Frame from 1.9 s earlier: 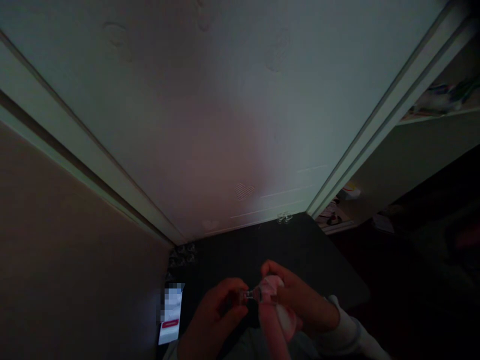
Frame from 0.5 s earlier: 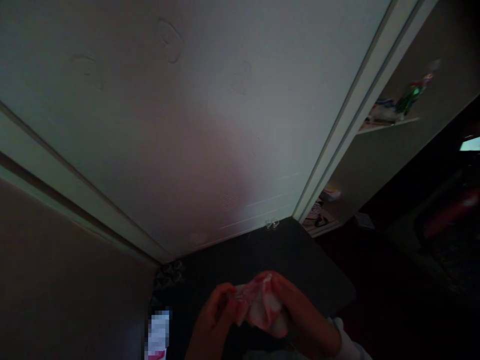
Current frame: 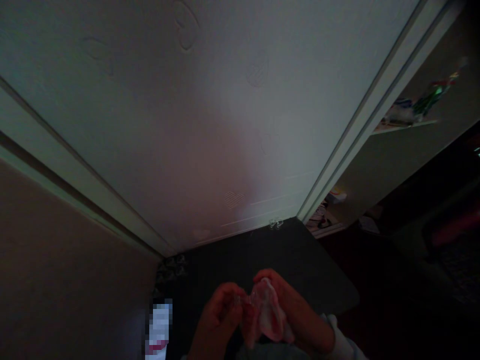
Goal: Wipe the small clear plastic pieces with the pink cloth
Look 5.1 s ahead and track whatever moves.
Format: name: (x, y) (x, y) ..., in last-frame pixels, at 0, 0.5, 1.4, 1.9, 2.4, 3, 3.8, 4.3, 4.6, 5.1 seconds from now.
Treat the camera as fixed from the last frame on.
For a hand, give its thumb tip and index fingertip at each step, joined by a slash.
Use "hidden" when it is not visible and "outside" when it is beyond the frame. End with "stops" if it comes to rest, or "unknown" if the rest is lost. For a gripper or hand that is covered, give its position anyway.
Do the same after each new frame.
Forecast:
small clear plastic goblet: (244, 303) (243, 299) (245, 308) (243, 308) (242, 301) (231, 295) (240, 293) (241, 290) (244, 300) (245, 308)
pink and white cloth: (265, 312) (263, 317) (263, 318) (258, 314) (259, 306) (266, 315) (258, 293) (260, 293) (260, 300) (260, 313)
left hand: (243, 302)/(243, 295) (235, 302)/(240, 291) (236, 313)/(239, 287) (232, 295)/(238, 293) (232, 297)/(236, 294) (212, 287)/(218, 286) (229, 287)/(230, 286) (230, 286)/(229, 285) (233, 289)/(236, 289) (239, 296)/(242, 296)
right hand: (268, 281)/(254, 284) (258, 306)/(247, 296) (252, 307)/(255, 313) (252, 308)/(253, 312) (255, 310)/(259, 306) (260, 282)/(259, 294) (270, 260)/(264, 268) (257, 297)/(254, 277) (257, 305)/(250, 268) (257, 313)/(254, 322)

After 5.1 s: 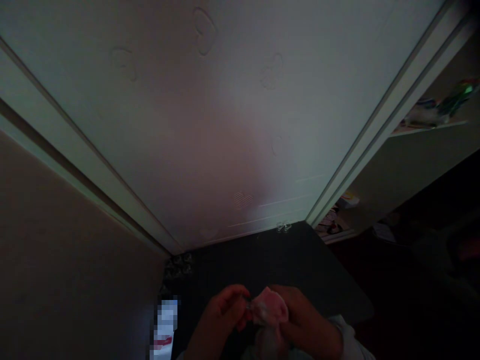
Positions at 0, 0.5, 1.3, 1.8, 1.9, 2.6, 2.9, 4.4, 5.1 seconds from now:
small clear plastic goblet: (253, 310) (247, 302) (246, 293) (254, 307) (255, 308) (244, 310) (240, 311) (242, 312) (249, 312)
pink and white cloth: (269, 316) (263, 305) (260, 294) (273, 318) (274, 319) (261, 316) (255, 317) (257, 330) (268, 333)
left hand: (248, 297)/(250, 298) (237, 289)/(245, 292) (240, 281)/(243, 289) (245, 304)/(250, 301) (247, 310)/(252, 303) (234, 296)/(238, 305) (232, 316)/(233, 297) (240, 300)/(244, 310) (246, 313)/(247, 311)
right hand: (266, 315)/(262, 325) (260, 304)/(256, 318) (257, 293)/(254, 304) (261, 312)/(257, 309) (263, 314)/(260, 309) (254, 319)/(254, 316) (247, 322)/(253, 316) (257, 320)/(254, 340) (264, 323)/(255, 336)

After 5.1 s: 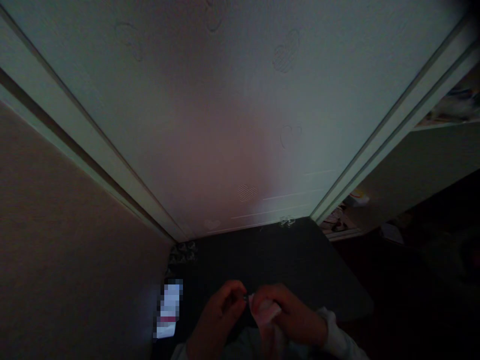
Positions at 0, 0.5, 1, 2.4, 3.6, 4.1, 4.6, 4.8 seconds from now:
small clear plastic goblet: (248, 298) (248, 299) (251, 296) (244, 299) (246, 287) (250, 292) (258, 301) (258, 301)
pink and white cloth: (266, 319) (267, 322) (267, 318) (260, 307) (261, 293) (265, 296) (278, 311) (278, 312)
left hand: (246, 299)/(247, 297) (246, 299)/(247, 299) (249, 296)/(251, 296) (241, 282)/(239, 301) (235, 283)/(239, 281) (243, 296)/(244, 284) (250, 315)/(255, 304) (248, 316)/(254, 298)
right hand: (263, 309)/(253, 320) (265, 307)/(252, 308) (267, 314)/(269, 338) (260, 303)/(257, 310) (258, 290)/(252, 294) (258, 292)/(255, 297) (261, 303)/(266, 307) (260, 307)/(269, 305)

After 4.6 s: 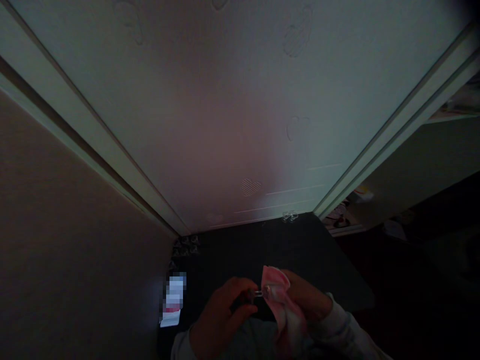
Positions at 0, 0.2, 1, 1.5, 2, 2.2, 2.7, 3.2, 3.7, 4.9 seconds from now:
small clear plastic goblet: (262, 293) (263, 294) (255, 286) (252, 286) (255, 287) (259, 288) (259, 287) (256, 289) (259, 287) (256, 284)
pink and white cloth: (282, 303) (282, 304) (271, 287) (267, 290) (270, 292) (275, 300) (276, 297) (272, 292) (278, 301) (271, 293)
left hand: (254, 306)/(259, 296) (252, 307)/(258, 291) (244, 280)/(249, 288) (243, 273)/(242, 298) (246, 281)/(248, 291) (250, 292)/(251, 292) (248, 296)/(248, 271) (248, 290)/(252, 282) (249, 299)/(252, 279) (247, 289)/(250, 273)
right hand: (265, 295)/(270, 299) (265, 299)/(273, 297) (266, 288)/(266, 289) (267, 287)/(265, 296) (263, 291)/(262, 291) (263, 290)/(264, 291) (266, 293)/(263, 287) (264, 293)/(267, 290) (266, 293)/(264, 293) (263, 290)/(265, 288)

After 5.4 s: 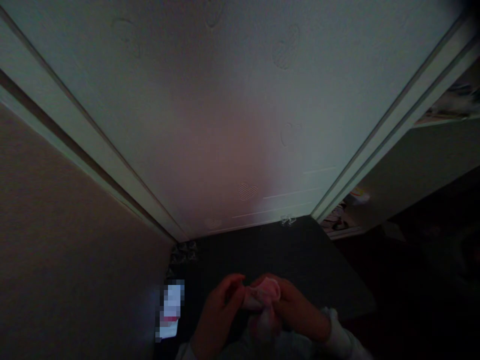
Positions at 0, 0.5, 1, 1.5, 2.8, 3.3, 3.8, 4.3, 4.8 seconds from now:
pink and white cloth: (263, 303) (261, 300) (265, 296) (266, 294) (269, 301) (269, 298) (267, 313) (265, 312) (269, 315)
left hand: (243, 290)/(247, 281) (243, 295)/(245, 282) (245, 289)/(244, 276) (242, 295)/(242, 280) (241, 289)/(244, 287) (243, 295)/(248, 278) (246, 302)/(250, 284) (243, 290)/(244, 287) (243, 304)/(244, 286)
right hand: (259, 297)/(253, 298) (254, 297)/(255, 297) (258, 291)/(258, 292) (258, 287)/(257, 292) (257, 301)/(256, 296) (260, 295)/(260, 294) (265, 307)/(253, 299) (255, 302)/(249, 298) (256, 298)/(256, 300)

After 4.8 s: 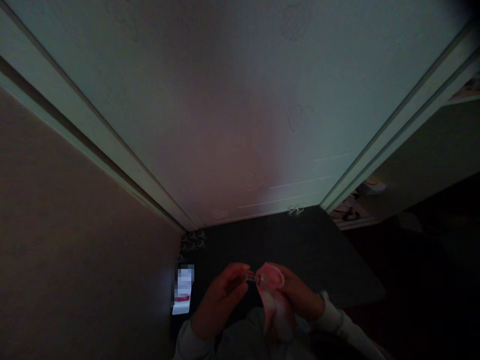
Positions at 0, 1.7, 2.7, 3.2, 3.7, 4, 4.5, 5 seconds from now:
small clear plastic goblet: (255, 277) (257, 257) (252, 265) (251, 273) (244, 270) (245, 270) (247, 271) (251, 276)
pink and white cloth: (274, 296) (264, 264) (264, 281) (263, 286) (261, 283) (263, 291) (260, 294) (260, 284)
left hand: (249, 285)/(250, 269) (257, 277)/(254, 259) (247, 274)/(249, 264) (248, 276)/(248, 277) (235, 270)/(234, 270) (240, 274)/(241, 276) (246, 277)/(246, 281) (254, 285)/(257, 284)
right hand: (261, 281)/(262, 283) (262, 269)/(258, 271) (259, 279)/(256, 280) (261, 277)/(256, 276) (266, 261)/(258, 273) (257, 275)/(258, 278) (254, 280)/(253, 283) (255, 276)/(246, 266)

